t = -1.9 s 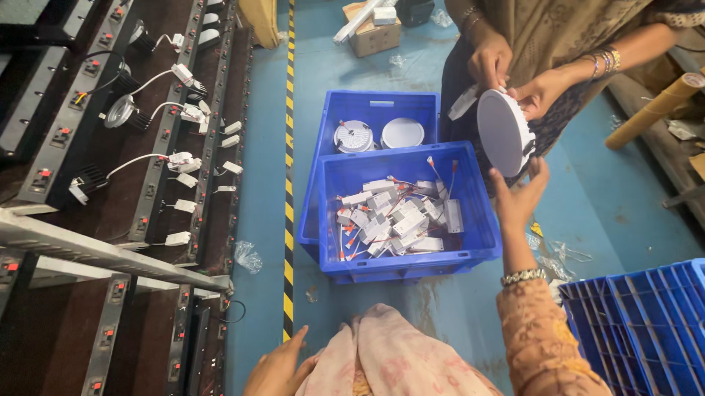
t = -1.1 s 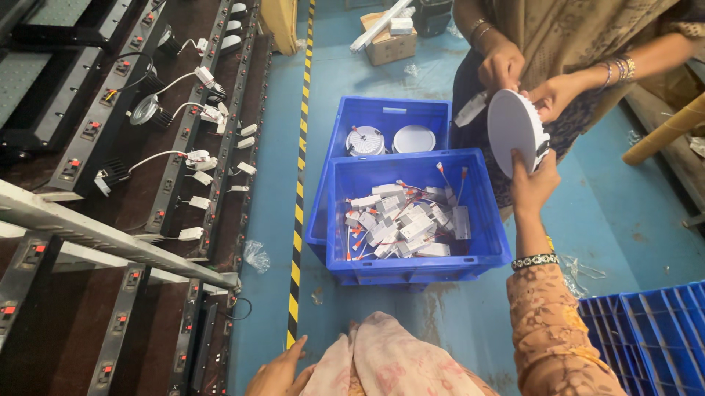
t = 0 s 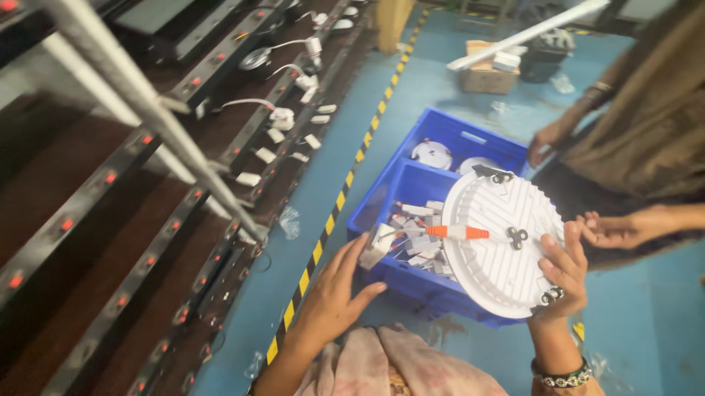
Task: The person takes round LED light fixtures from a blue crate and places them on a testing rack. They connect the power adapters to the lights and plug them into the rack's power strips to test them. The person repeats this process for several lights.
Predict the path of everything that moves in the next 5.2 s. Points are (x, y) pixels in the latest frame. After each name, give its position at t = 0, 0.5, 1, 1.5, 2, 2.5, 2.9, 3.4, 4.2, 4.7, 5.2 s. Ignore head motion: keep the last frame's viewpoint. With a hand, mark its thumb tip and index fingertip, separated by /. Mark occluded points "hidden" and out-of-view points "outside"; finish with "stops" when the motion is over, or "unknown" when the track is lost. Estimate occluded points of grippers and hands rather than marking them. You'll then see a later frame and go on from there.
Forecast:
round white LED panel light: (507, 242) (441, 248) (269, 270) outside outside outside outside stops
white LED driver box: (377, 246) (333, 276) outside outside hidden hidden hidden hidden outside outside outside
left hand: (381, 285)/(361, 233) (334, 301)/(310, 264) outside outside unknown
right hand: (530, 260)/(547, 266) (461, 257)/(485, 260) (279, 255)/(272, 252) outside outside unknown

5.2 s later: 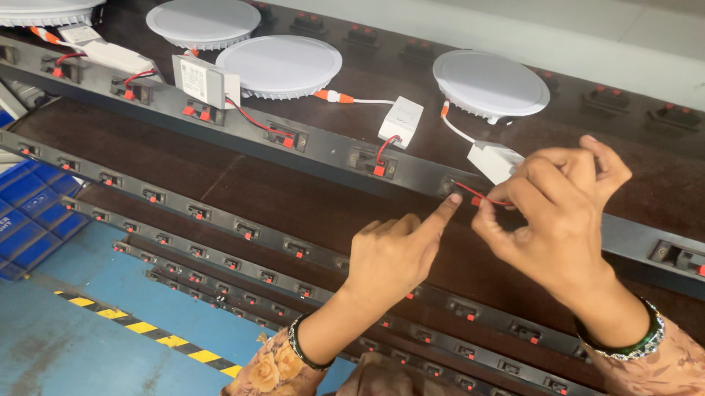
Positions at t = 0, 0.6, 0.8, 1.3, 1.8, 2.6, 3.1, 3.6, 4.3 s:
white LED driver box: (496, 162) (497, 161) (494, 160) (494, 160) (502, 165) (550, 140) stops
left hand: (436, 234)/(452, 196) (450, 247)/(454, 195) (451, 246)/(461, 197) (448, 242)/(466, 200) (453, 246)/(474, 205) outside/(463, 391) outside/(427, 384) outside outside
right hand: (481, 201)/(497, 203) (504, 209)/(521, 204) (497, 206)/(511, 209) (494, 213)/(506, 215) (496, 213)/(509, 217) (501, 324)/(512, 316) outside unknown

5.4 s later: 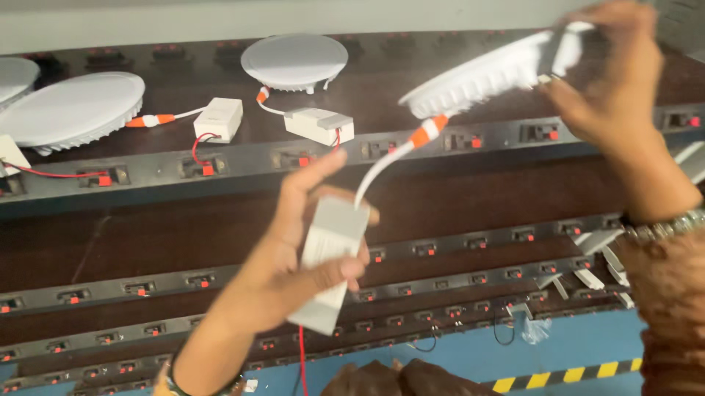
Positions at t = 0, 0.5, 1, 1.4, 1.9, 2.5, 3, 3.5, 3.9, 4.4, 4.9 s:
round white LED panel light: (496, 72) (453, 44) stops
white LED driver box: (328, 264) (419, 139) (475, 55) (507, 58) (538, 76) (530, 85) (526, 86) (525, 83) (532, 75) stops
left hand: (353, 259)/(339, 164) (426, 139)/(410, 81) (488, 29)/outside (469, 31)/(445, 2) (409, 136)/(408, 117) (384, 133)/(380, 123) (390, 170)/(394, 135) (383, 176)/(398, 136) (393, 176)/(400, 139) (400, 171)/(408, 135) (389, 173)/(413, 133)
right hand: (550, 79)/(577, 25) outside (495, 144)/(462, 135) (449, 131)/(438, 127) (441, 131)/(443, 122) (416, 114)/(426, 105) (413, 120)/(424, 113) (415, 122)/(426, 114) (426, 105)/(429, 94) (434, 122)/(440, 118) (432, 123)/(439, 119)

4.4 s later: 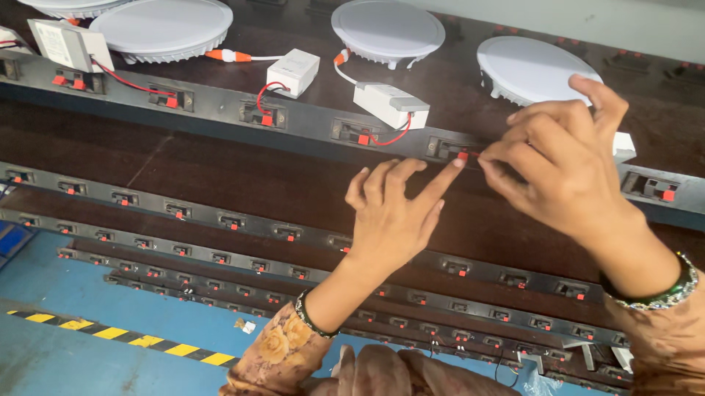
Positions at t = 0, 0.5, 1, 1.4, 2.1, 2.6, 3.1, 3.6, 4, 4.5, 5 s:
round white LED panel light: (536, 70) (536, 70) (536, 70) (536, 70) (516, 68) (445, 10) stops
white LED driver box: (622, 147) (620, 150) (617, 150) (551, 166) (551, 166) (551, 166) (511, 152) (498, 92) hidden hidden hidden
left hand: (436, 198)/(455, 165) (425, 196)/(461, 164) (423, 194)/(461, 165) (432, 212)/(449, 177) (313, 311)/(309, 289) (310, 332)/(312, 305) (345, 323)/(352, 301) (368, 344)/(380, 323) (385, 365)/(406, 342) outside outside
right hand: (489, 158)/(496, 157) (486, 157)/(495, 157) (488, 156)/(496, 157) (480, 175)/(498, 156) (526, 101)/(539, 73) (560, 168)/(522, 95) (534, 171)/(524, 130) (513, 105)/(514, 67) (581, 310)/(587, 290) outside unknown

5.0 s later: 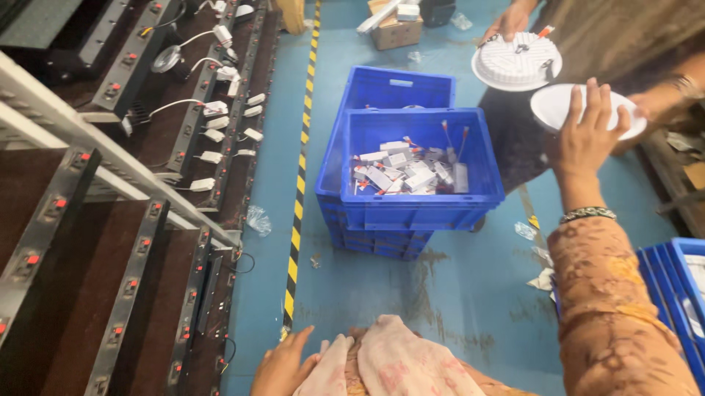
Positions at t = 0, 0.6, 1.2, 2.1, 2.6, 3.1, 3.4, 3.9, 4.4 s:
round white LED panel light: (587, 111) (620, 112) (346, 279) outside outside outside outside stops
white LED driver box: (495, 121) (525, 149) outside outside (121, 370) outside outside outside outside
left hand: (316, 359)/(309, 324) (334, 325)/(330, 299) (318, 369)/(258, 304) outside outside outside outside outside outside
right hand: (556, 129)/(574, 97) (600, 166)/(630, 139) (415, 248)/(392, 214) outside outside outside outside outside outside

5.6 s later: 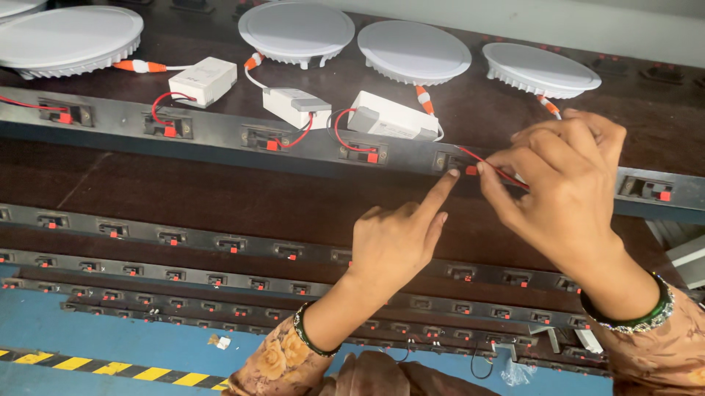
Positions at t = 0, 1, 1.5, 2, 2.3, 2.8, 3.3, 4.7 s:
white LED driver box: hidden (555, 158) (524, 187) (578, 142) (549, 174) (477, 140) (464, 129) hidden
left hand: (443, 215)/(452, 171) (448, 220)/(455, 170) (454, 212)/(466, 168) (451, 215)/(467, 169) (423, 281)/(426, 230) (370, 328)/(375, 295) (353, 351)/(357, 320) (394, 391)/(424, 375)
right hand: (484, 165)/(497, 164) (512, 169)/(519, 166) (496, 173)/(504, 174) (486, 175)/(495, 176) (569, 214)/(573, 171) (507, 146)/(497, 122) (497, 141)/(492, 114) outside

